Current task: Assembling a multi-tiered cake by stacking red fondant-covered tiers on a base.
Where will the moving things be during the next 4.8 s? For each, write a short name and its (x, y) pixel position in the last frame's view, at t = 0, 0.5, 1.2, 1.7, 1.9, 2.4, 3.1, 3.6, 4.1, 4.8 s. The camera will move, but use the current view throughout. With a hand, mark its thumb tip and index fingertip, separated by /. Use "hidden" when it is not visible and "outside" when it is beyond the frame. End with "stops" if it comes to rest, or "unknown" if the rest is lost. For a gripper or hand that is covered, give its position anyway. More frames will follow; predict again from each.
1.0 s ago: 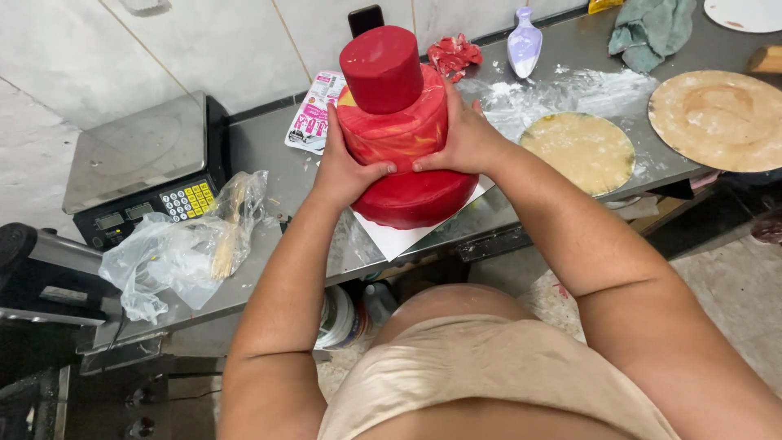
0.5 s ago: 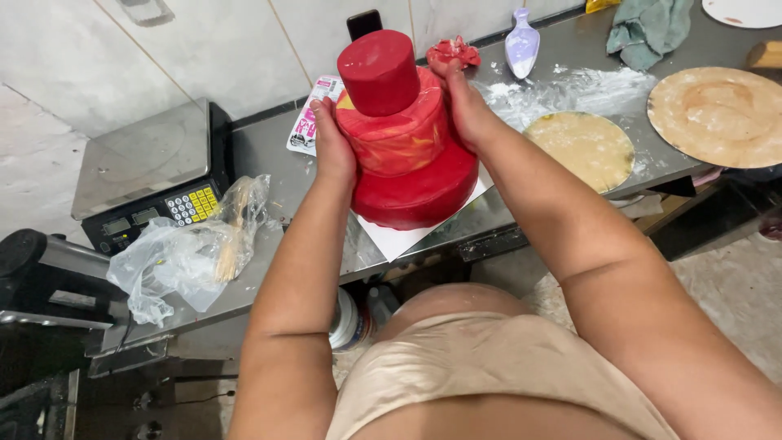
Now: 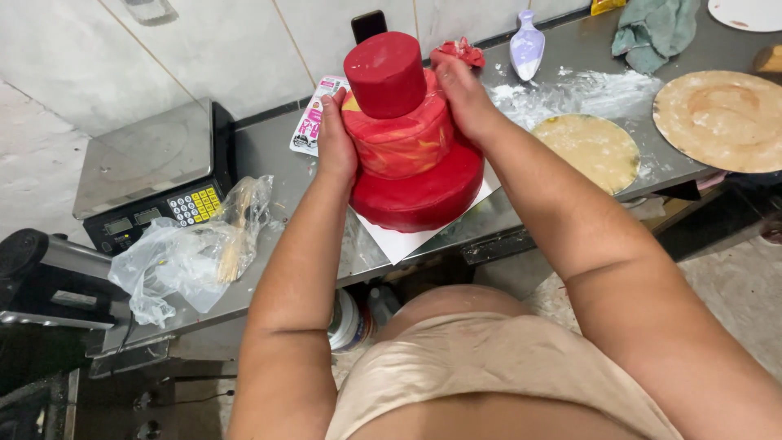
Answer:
three-tier red fondant cake on white board: (403, 148) (402, 147) (402, 146) (399, 145) (398, 146) (397, 146) (397, 142) (397, 142) (428, 111) (409, 125)
left hand: (324, 96)/(346, 87) (365, 93)/(365, 77) (338, 84)/(353, 70) (318, 88)/(354, 81) (324, 88)/(360, 88) (323, 86)/(364, 84) (307, 66)/(347, 61) (324, 209)/(326, 200) (492, 211)/(497, 219) (467, 244)/(468, 248)
right hand: (437, 66)/(432, 54) (395, 106)/(400, 44) (423, 66)/(427, 34) (454, 63)/(422, 79) (450, 64)/(413, 80) (446, 73)/(427, 66) (530, 87)/(497, 84) (689, 151)/(692, 150) (662, 160)/(663, 158) (658, 167)/(658, 160)

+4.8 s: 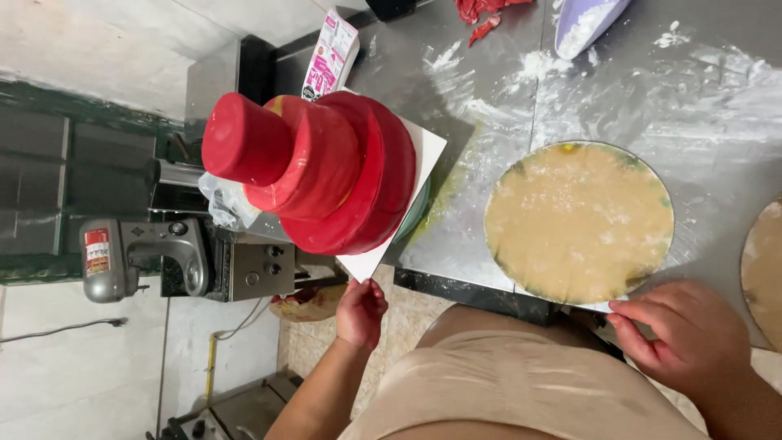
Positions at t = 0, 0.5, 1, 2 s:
three-tier red fondant cake on white board: (320, 166) (322, 167) (329, 164) (344, 154)
left hand: (369, 284)/(366, 288) (325, 269)/(328, 276) (335, 273)/(335, 281) (407, 311)/(419, 316)
right hand: (612, 312)/(615, 305) (613, 307)/(617, 299) (626, 304)/(624, 305) outside

